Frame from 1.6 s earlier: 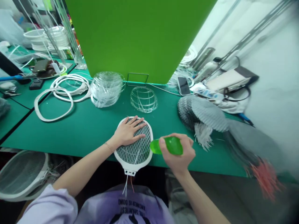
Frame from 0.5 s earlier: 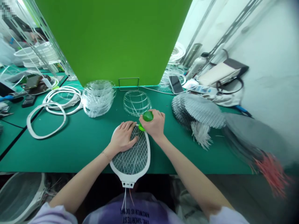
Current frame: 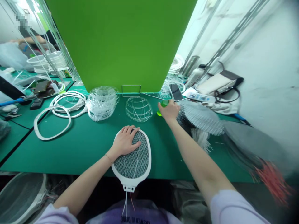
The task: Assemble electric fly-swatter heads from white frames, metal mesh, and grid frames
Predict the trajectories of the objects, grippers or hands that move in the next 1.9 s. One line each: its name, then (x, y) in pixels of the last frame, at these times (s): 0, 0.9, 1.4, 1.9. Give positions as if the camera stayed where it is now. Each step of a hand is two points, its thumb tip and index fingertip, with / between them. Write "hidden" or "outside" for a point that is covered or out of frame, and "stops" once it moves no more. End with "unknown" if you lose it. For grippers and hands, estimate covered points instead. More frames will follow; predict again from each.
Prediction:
assembled white swatter head: (132, 157) (140, 187) (138, 205) outside
green plastic tool: (163, 108) (160, 115) stops
left hand: (142, 141)/(141, 127) (104, 182)/(113, 174) outside/(134, 208) outside
right hand: (160, 101)/(168, 99) (167, 198)/(155, 188) outside/(147, 209) outside

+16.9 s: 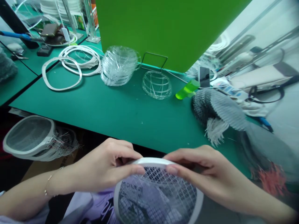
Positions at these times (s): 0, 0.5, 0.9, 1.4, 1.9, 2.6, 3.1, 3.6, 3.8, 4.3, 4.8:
assembled white swatter head: (158, 193) (158, 161) (141, 143) (139, 122) stops
green plastic tool: (187, 90) (187, 90) (187, 90) (187, 90) (185, 83) (156, 94) (167, 104) (172, 116) (169, 125) (166, 134) (189, 88)
left hand: (144, 171)/(146, 173) (145, 150)/(148, 146) (155, 111)/(149, 116) (155, 120)/(153, 103) (154, 120)/(151, 101) (154, 120)/(144, 99) (155, 120)/(154, 104) (160, 119)/(164, 109) (160, 119)/(164, 111) (161, 120)/(165, 111) (161, 120)/(168, 111)
right hand: (167, 167)/(162, 168) (195, 151)/(189, 151) (174, 121)/(173, 132) (164, 105)/(167, 112) (180, 80)/(187, 76) (153, 88)/(156, 85) (165, 98)/(168, 96) (172, 111)/(176, 110) (170, 118)/(173, 117) (162, 129)/(163, 127) (192, 78)/(199, 78)

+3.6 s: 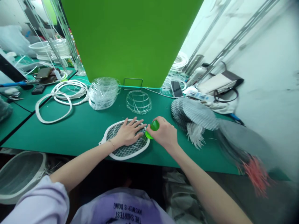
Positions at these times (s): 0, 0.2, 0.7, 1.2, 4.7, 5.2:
green plastic tool: (152, 129) (150, 138) (148, 147) (165, 101) stops
white oval swatter frame: (54, 108) (54, 108) (54, 108) hidden (96, 116) (126, 129)
white oval swatter frame: hidden hidden hidden hidden outside (5, 137)
left hand: (143, 133)/(146, 123) (144, 133)/(147, 125) (144, 134)/(147, 125) (145, 134)/(149, 125) (111, 140)/(109, 139) (47, 124)/(48, 125)
right hand: (150, 125)/(154, 124) (148, 132)/(151, 131) (143, 143)/(144, 142) (163, 94)/(168, 93) (125, 123)/(118, 112) unknown

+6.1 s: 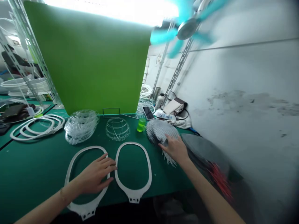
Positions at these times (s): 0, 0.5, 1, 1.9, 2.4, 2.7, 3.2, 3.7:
oval metal mesh sheet: (163, 131) (162, 131) (158, 135) (89, 168) (88, 169) (80, 170) (85, 173) (84, 176)
oval metal mesh sheet: hidden hidden hidden (162, 131) (169, 124) (138, 149) (133, 163) (133, 163)
left hand: (112, 177)/(119, 173) (83, 185)/(90, 171) (100, 193)/(104, 174) (78, 186)/(77, 174) (77, 188)/(77, 175) (65, 188)/(66, 176) (69, 186)/(73, 176) (75, 207)/(55, 181)
right hand: (160, 142)/(165, 133) (169, 134)/(170, 135) (164, 140)/(163, 138) (162, 142)/(163, 138) (184, 118)/(186, 118) (145, 156)/(144, 157) (100, 169)/(101, 173) (94, 172)/(97, 175)

